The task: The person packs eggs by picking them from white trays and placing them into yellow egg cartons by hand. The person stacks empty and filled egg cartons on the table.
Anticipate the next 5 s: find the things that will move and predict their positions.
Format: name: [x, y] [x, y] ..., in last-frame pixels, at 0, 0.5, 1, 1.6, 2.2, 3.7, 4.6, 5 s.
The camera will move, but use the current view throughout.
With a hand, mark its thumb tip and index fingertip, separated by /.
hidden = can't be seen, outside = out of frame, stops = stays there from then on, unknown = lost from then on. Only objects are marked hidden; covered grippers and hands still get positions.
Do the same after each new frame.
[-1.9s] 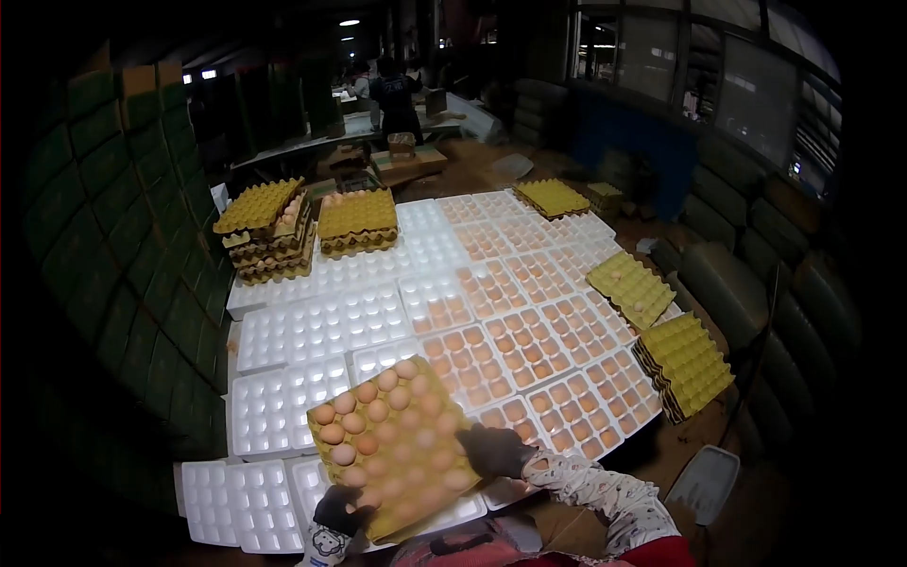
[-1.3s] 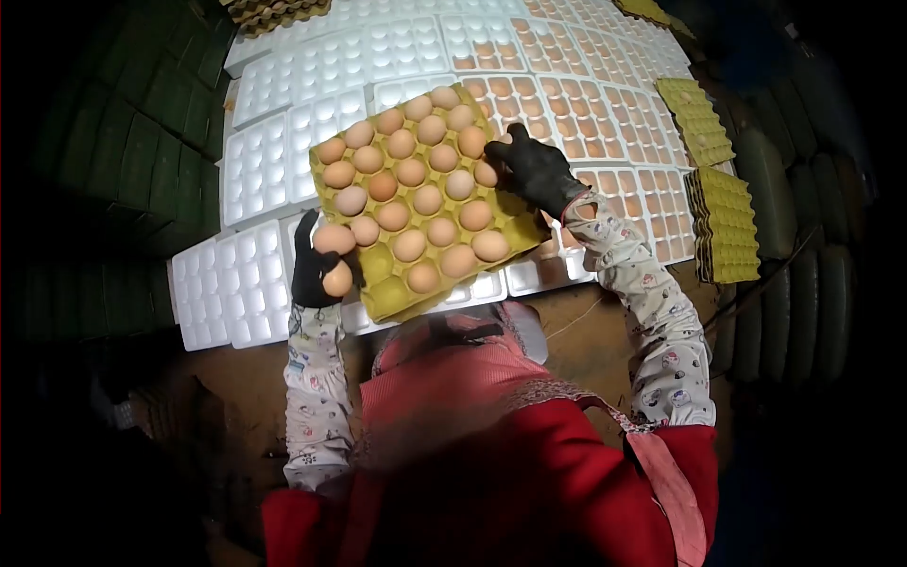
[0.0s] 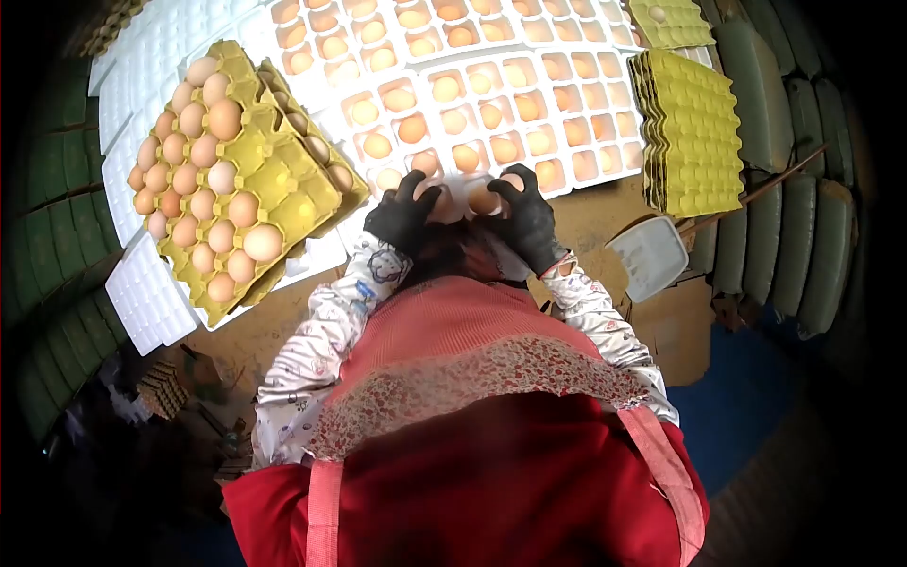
handful of brown eggs: [429, 196] outside outside hidden hidden hidden hidden hidden
handful of brown eggs: [492, 194] outside outside hidden hidden hidden hidden hidden
handful of brown eggs: hidden hidden hidden hidden [186, 146] [129, 186] outside outside
handful of brown eggs: hidden hidden hidden hidden [191, 116] [175, 101] outside outside
left hand: [436, 231]/[435, 196] outside outside [151, 68]/[153, 61] [193, 163]/[182, 144] [147, 215]/[140, 192] outside outside
right hand: [482, 220]/[495, 187] outside outside outside [202, 139]/[191, 105] [180, 124]/[177, 112] outside outside

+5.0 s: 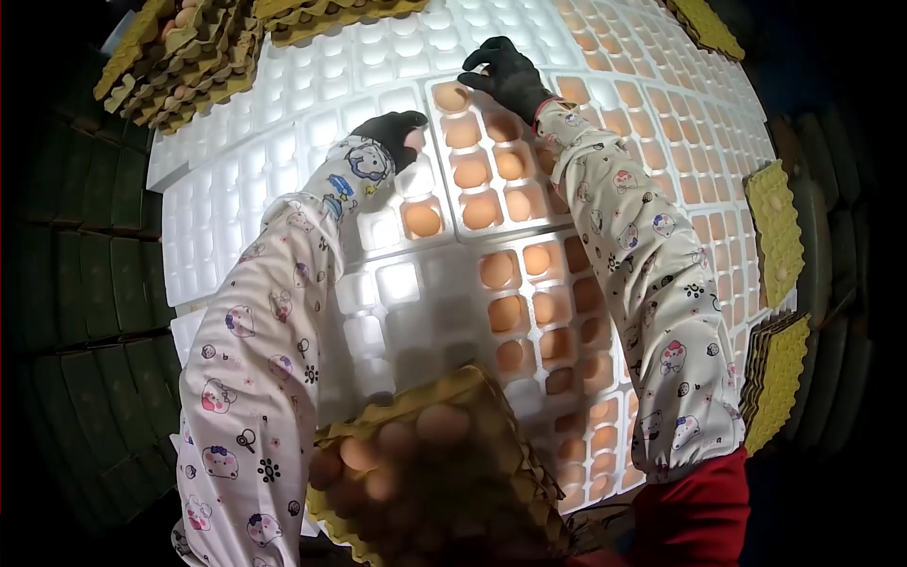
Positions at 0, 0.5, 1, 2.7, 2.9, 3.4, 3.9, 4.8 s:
handful of brown eggs: [414, 140] [413, 161] [412, 181] stops
handful of brown eggs: [482, 82] [572, 68] hidden hidden hidden hidden hidden hidden
handful of brown eggs: hidden hidden hidden hidden hidden outside [224, 562] [197, 530]
handful of brown eggs: hidden hidden [240, 410] [240, 410] [240, 410] [240, 410] [207, 471] [211, 465]
left hand: [415, 147]/[424, 123] [488, 84]/[490, 94] [314, 494]/[317, 475] unknown
right hand: [458, 84]/[465, 70] [555, 72]/[577, 53] [562, 388]/[538, 380] unknown

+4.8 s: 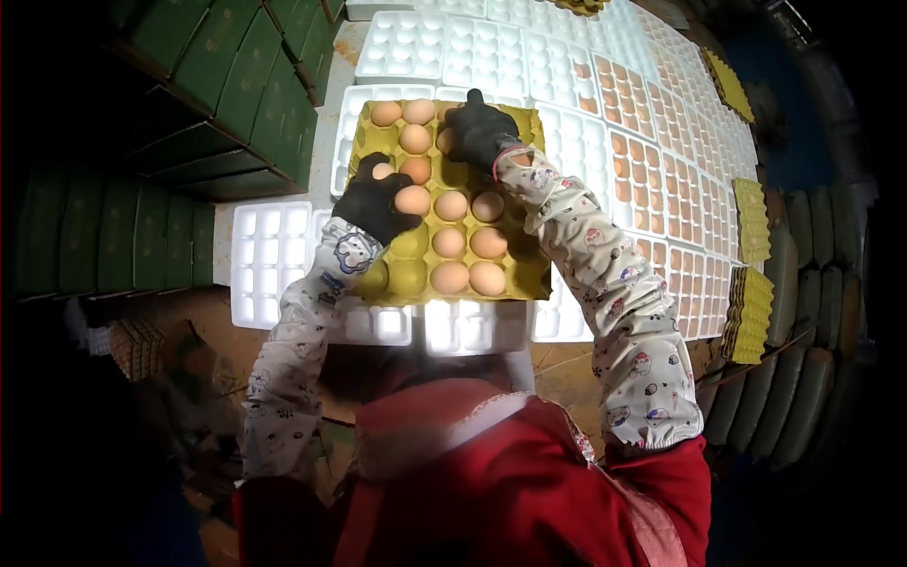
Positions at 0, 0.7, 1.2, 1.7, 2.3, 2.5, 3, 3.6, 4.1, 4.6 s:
handful of brown eggs: [398, 189] [617, 321] [612, 305] [612, 305] hidden hidden hidden hidden hidden hidden
handful of brown eggs: [453, 140] [638, 318] [614, 275] [628, 285] hidden hidden hidden hidden hidden hidden
handful of brown eggs: hidden [448, 259] [448, 259] [447, 281] [425, 242] [449, 223] [429, 194] [579, 238] [572, 267] [599, 258]
handful of brown eggs: hidden [474, 260] [474, 260] [482, 267] [518, 238] [496, 235] [507, 209] [640, 257] [610, 243] [622, 236]
left hand: [409, 219]/[407, 182] [588, 341]/[602, 316] [567, 341]/[567, 321] [449, 299]/[452, 264] [443, 264]/[438, 237] [454, 256]/[456, 237] [435, 208]/[437, 177] [585, 248]/[588, 223] [563, 292]/[562, 286] [535, 225]/[538, 207]
right hand: [454, 144]/[463, 124] [627, 328]/[634, 307] [598, 270]/[603, 263] [479, 281]/[485, 280] [520, 256]/[517, 238] [493, 258]/[497, 256] [507, 213]/[505, 183] [638, 248]/[620, 240] [593, 248]/[594, 241] [563, 158]/[567, 135]

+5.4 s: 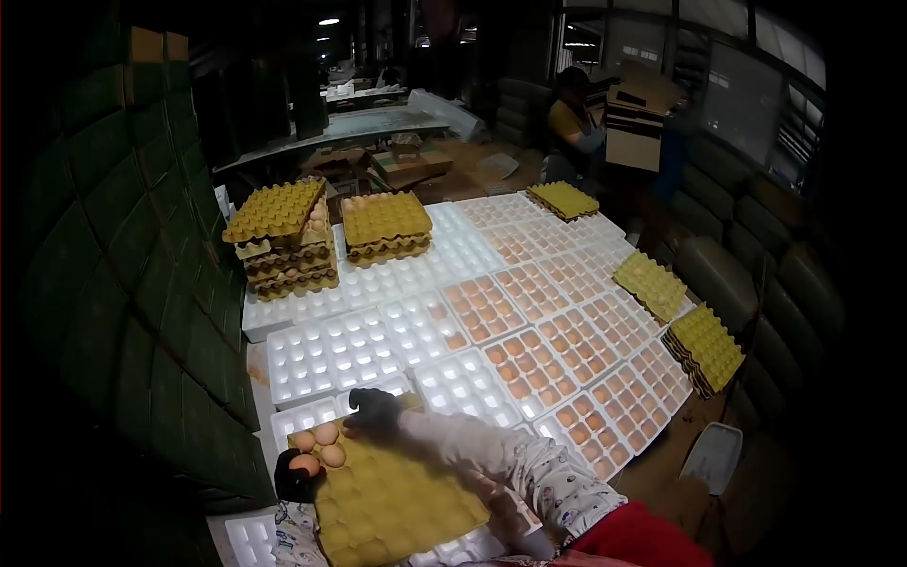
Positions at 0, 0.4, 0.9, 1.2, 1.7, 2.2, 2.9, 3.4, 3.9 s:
handful of brown eggs: [306, 462] [320, 452] [316, 451] [293, 436] [294, 434] [572, 468] [555, 423] [542, 397] hidden
handful of brown eggs: [354, 422] [339, 411] [326, 425] [323, 432] [500, 450] [596, 471] [592, 446] [571, 439] hidden
left hand: [343, 480]/[324, 456] [339, 474]/[329, 443] [321, 460]/[305, 432] [296, 439]/[285, 423] [299, 443]/[291, 423] [578, 481]/[570, 459] [566, 421]/[560, 420] [545, 400]/[536, 390] [300, 549]/[294, 545]
right hand: [350, 422]/[355, 412] [335, 420]/[339, 407] [321, 430]/[317, 411] [323, 439]/[325, 423] [516, 421]/[481, 439] [591, 487]/[595, 469] [594, 455]/[586, 445] [570, 446]/[568, 439] [501, 419]/[498, 405]

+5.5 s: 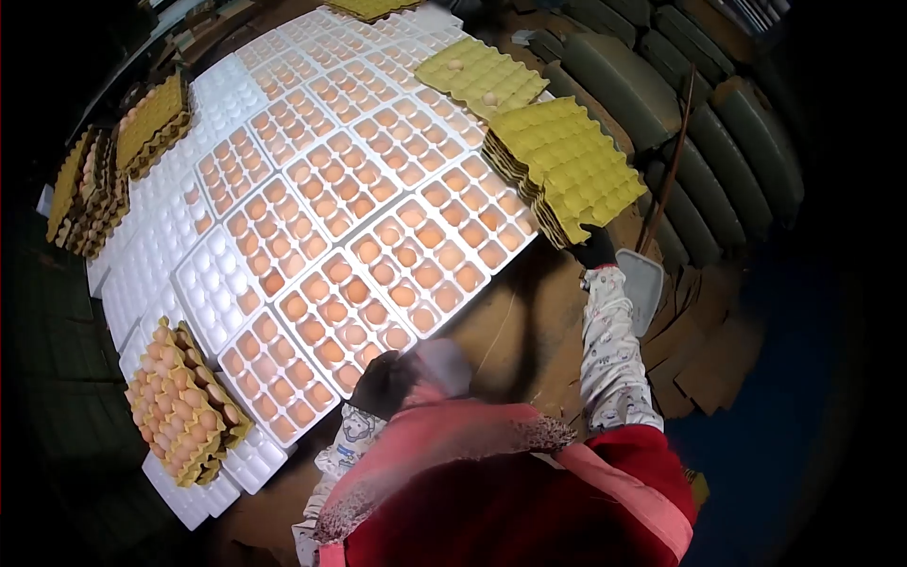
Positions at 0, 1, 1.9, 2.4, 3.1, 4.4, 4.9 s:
yellow pulp egg tray: [570, 163] [480, 218] stops
stack of empty yellow egg trays: [553, 184] [477, 231] stops
pale yellow tray with two eggs: [479, 77] [482, 79] [384, 78] [336, 139] stops
handful of brown eggs: hidden hidden hidden hidden [185, 445] [169, 457] [152, 469]
handful of brown eggs: hidden hidden hidden hidden [193, 415] [178, 445] [185, 434]
left hand: [403, 376]/[399, 361] [398, 301]/[367, 275] [396, 304]/[365, 275] [205, 456]/[190, 450] [194, 450]/[180, 437] [180, 468]/[169, 455] [148, 471]/[150, 453]
right hand: [569, 244]/[578, 226] [523, 105]/[519, 109] [438, 98]/[434, 91] [365, 124]/[360, 113] [186, 440]/[178, 420] [176, 464]/[167, 446] [175, 458]/[163, 427]

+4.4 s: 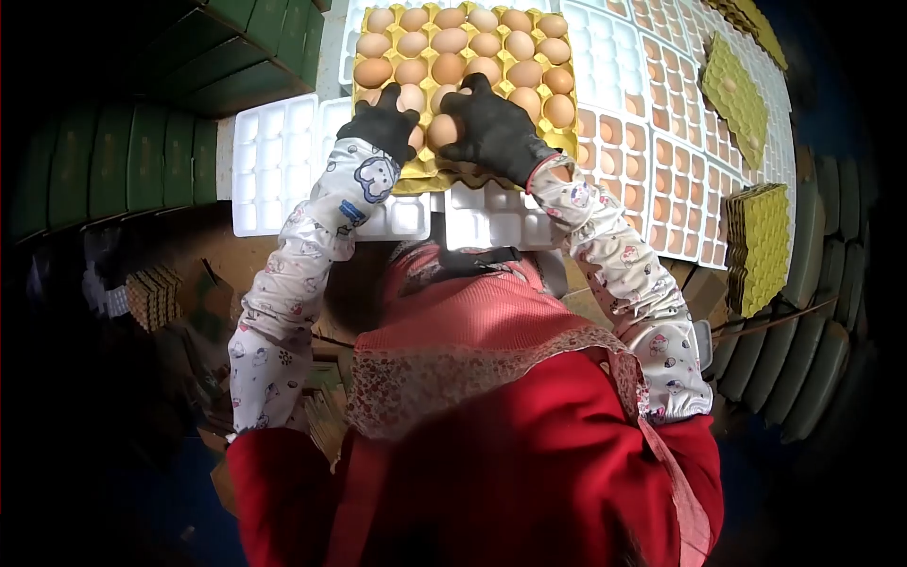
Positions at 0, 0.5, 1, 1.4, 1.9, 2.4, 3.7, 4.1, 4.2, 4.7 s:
handful of brown eggs: [404, 125] [414, 114] [633, 97] [594, 66] [601, 51] [601, 51] [601, 51] [601, 51] hidden hidden
handful of brown eggs: [449, 125] [570, 141] [660, 138] [610, 76] stops
handful of brown eggs: hidden hidden hidden hidden [562, 61] [522, 61] [504, 55] [563, 11] [555, 12] [617, 27]
handful of brown eggs: hidden hidden hidden hidden [591, 76] [575, 88] [601, 41] [546, 24] [583, 30] [643, 42]
left hand: [404, 151]/[407, 123] [413, 110]/[429, 94] [641, 113]/[635, 95] [595, 69]/[598, 60] [571, 60]/[569, 50] [531, 87]/[519, 53] [510, 66]/[506, 43] outside outside [604, 44]/[619, 33]
right hand: [448, 144]/[452, 113] [564, 154]/[574, 106] [677, 136]/[666, 125] [626, 95]/[615, 79] [613, 89]/[608, 76] [571, 109]/[578, 89] [585, 44]/[587, 37] [554, 39]/[556, 25] [591, 34]/[584, 21] [644, 53]/[635, 43]

